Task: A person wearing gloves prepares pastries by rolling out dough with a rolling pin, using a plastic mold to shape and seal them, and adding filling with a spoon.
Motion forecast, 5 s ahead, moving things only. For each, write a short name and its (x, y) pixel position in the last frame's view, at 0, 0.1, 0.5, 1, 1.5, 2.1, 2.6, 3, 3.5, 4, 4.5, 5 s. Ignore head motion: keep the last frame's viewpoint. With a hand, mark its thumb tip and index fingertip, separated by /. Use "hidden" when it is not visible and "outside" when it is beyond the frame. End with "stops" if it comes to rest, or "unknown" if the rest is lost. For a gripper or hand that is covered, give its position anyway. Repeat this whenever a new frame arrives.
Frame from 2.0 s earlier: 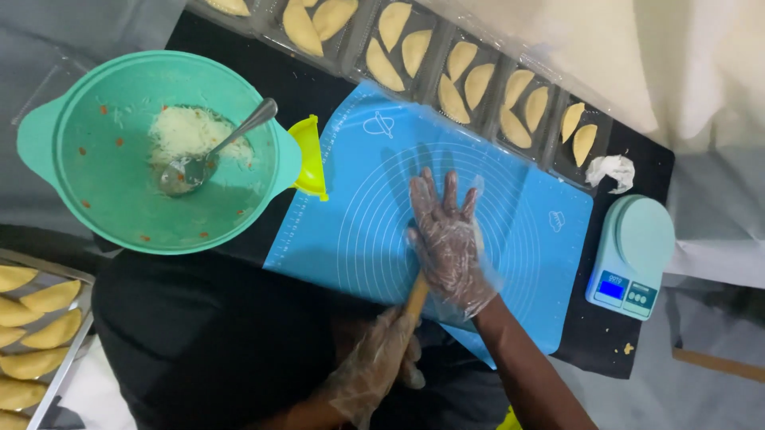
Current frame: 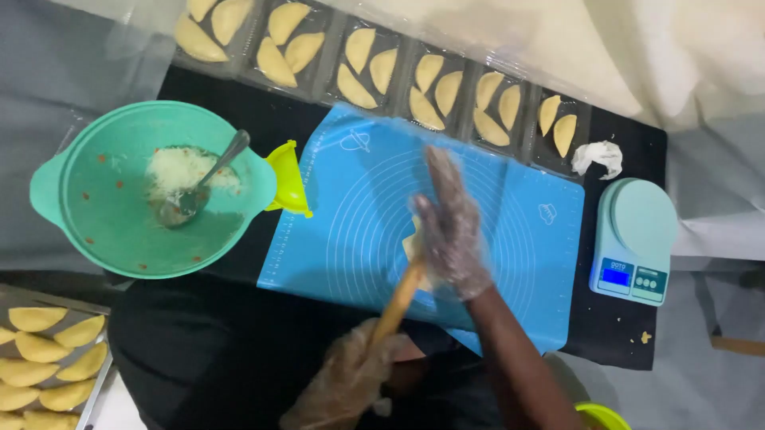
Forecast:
wooden rolling pin: (410, 283) (422, 288) (388, 279) (395, 282) (403, 288) (407, 283) (476, 274) (471, 243) (471, 214) (478, 203) (470, 254) (461, 282)
left hand: (389, 343)/(402, 335) (407, 335)/(413, 338) (373, 332)/(378, 320) (371, 344)/(393, 336) (377, 331)/(388, 338) (366, 322)/(372, 324) (453, 252)/(442, 208) (471, 179)/(445, 137) (426, 142)/(453, 99) (462, 141)/(470, 94) (457, 223)/(458, 179) (444, 265)/(450, 225)
right hand: (412, 200)/(428, 150) (418, 220)/(434, 169) (361, 216)/(383, 151) (392, 211)/(413, 156) (381, 227)/(400, 169) (405, 293)/(394, 246) (455, 280)/(460, 253) (457, 241)/(455, 205) (458, 204)/(462, 175) (473, 205)/(475, 178) (470, 263)/(470, 233) (457, 291)/(455, 267)

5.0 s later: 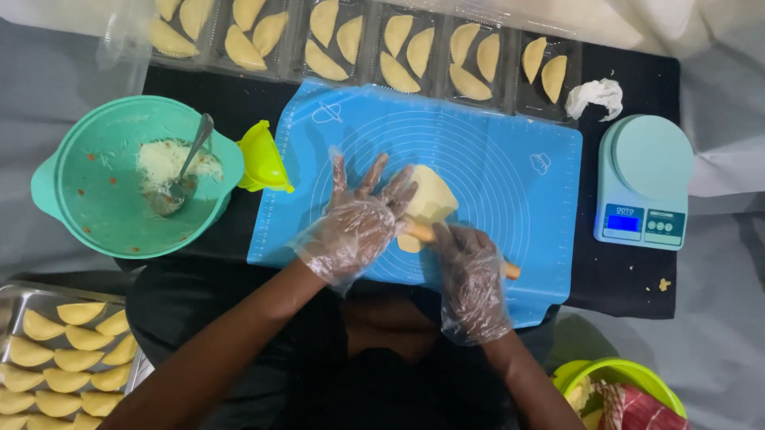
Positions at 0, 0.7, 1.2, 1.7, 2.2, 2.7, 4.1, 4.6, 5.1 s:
wooden rolling pin: (435, 236) (423, 257) (412, 283) (410, 239) (429, 246) (437, 250) (432, 284) (443, 280) (428, 296)
left hand: (410, 219)/(417, 180) (375, 251)/(397, 210) (364, 290)/(384, 248) (378, 276)/(370, 248) (389, 299)/(389, 266) (397, 311)/(400, 281) (434, 238)/(446, 189) (505, 222)/(491, 191) (473, 212)/(472, 157)
right hand: (436, 247)/(432, 224) (436, 274)/(421, 244) (423, 292)/(414, 267) (437, 226)/(405, 211) (435, 248)/(428, 235) (450, 251)/(433, 235) (420, 329)/(404, 328) (427, 323)/(419, 324) (423, 339)/(411, 317)

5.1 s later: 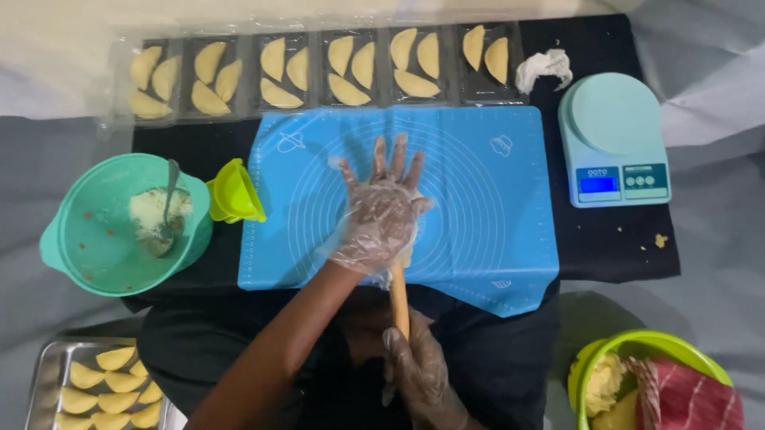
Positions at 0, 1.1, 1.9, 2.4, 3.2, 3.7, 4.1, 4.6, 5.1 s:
wooden rolling pin: (398, 289) (399, 286) (431, 297) (414, 283) (396, 286) (380, 297) (359, 285) (341, 283) (348, 281)
left hand: (433, 203)/(420, 151) (433, 211)/(420, 160) (487, 233)/(499, 176) (468, 216)/(451, 159) (400, 318)/(401, 313) (392, 306)/(405, 304) (363, 302)/(377, 306) (373, 316)/(377, 301) (373, 317)/(375, 305)
right hand: (393, 329)/(387, 312) (389, 321)/(386, 335) (418, 323)/(404, 331) (406, 315)/(398, 328) (396, 350)/(415, 311) (359, 239)/(347, 198) (338, 232)/(312, 192) (294, 218)/(287, 167) (306, 231)/(302, 177)

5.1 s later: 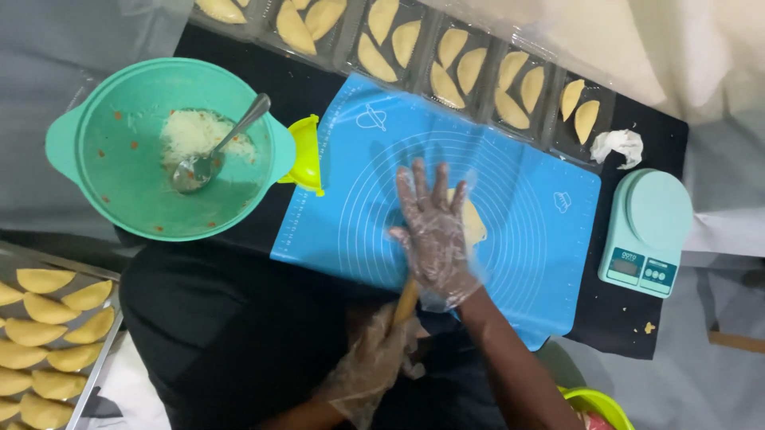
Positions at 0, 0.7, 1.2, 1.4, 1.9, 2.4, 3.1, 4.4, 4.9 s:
wooden rolling pin: (410, 294) (429, 288) (397, 281) (393, 283) (416, 289) (405, 285) (394, 304) (429, 305) (405, 304)
left hand: (416, 334)/(416, 320) (427, 332)/(422, 316) (404, 311)/(397, 297) (395, 319)/(391, 303) (411, 321)/(415, 317) (397, 344)/(400, 319) (398, 341)/(391, 316) (414, 371)/(416, 347) (386, 361)/(400, 335)
right hand: (388, 229)/(405, 170) (430, 216)/(458, 165) (362, 194)/(393, 134) (364, 198)/(392, 128) (401, 217)/(428, 155) (409, 198)/(437, 135) (355, 224)/(382, 161) (430, 236)/(462, 177) (362, 227)/(398, 161)

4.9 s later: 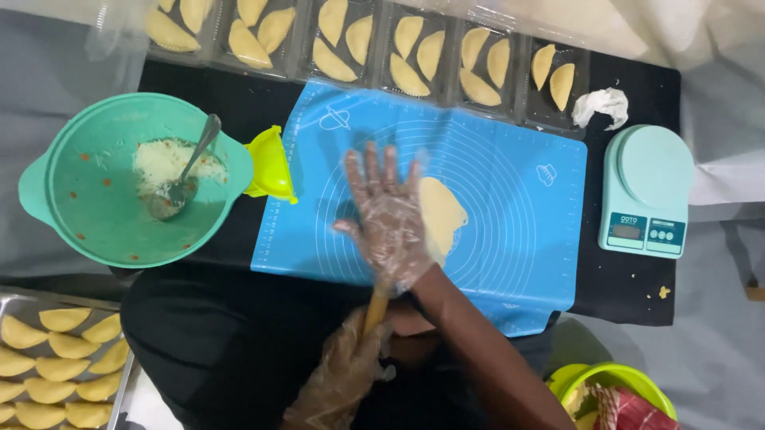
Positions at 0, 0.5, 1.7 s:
wooden rolling pin: (381, 293) (372, 316) (417, 277)
left hand: (376, 352)/(385, 325) (366, 362)/(369, 347) (400, 248)/(417, 210)
right hand: (325, 223)/(348, 152) (368, 347)/(372, 304) (427, 294)/(424, 267)

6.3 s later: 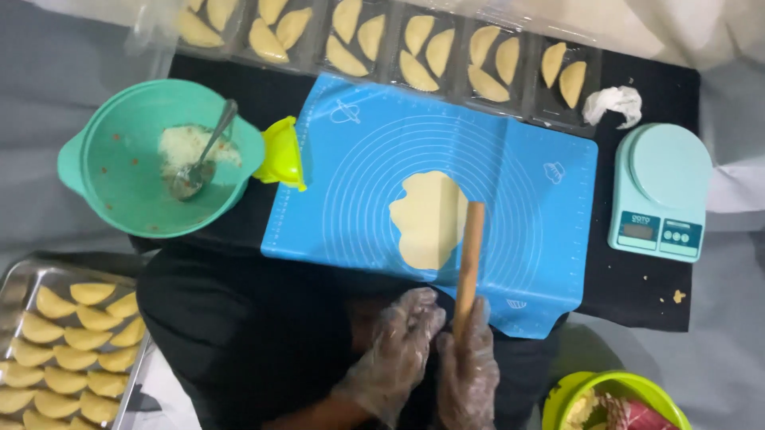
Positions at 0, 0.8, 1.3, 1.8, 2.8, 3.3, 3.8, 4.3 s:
wooden rolling pin: (466, 287) (392, 258) (368, 246) (400, 251) (389, 251) (376, 255) (380, 257) (374, 272)
left hand: (438, 313)/(441, 302) (378, 286)/(399, 292) (359, 281)/(364, 273) (390, 301)/(402, 297) (395, 301)/(394, 292) (375, 293)/(378, 300) (384, 313)/(381, 295) (378, 319)/(370, 294)
right hand: (445, 341)/(481, 304) (394, 199)/(384, 156) (344, 184)/(354, 129) (391, 181)/(400, 131) (371, 159)/(389, 103) (355, 187)/(368, 135) (357, 186)/(379, 123) (340, 204)/(349, 143)

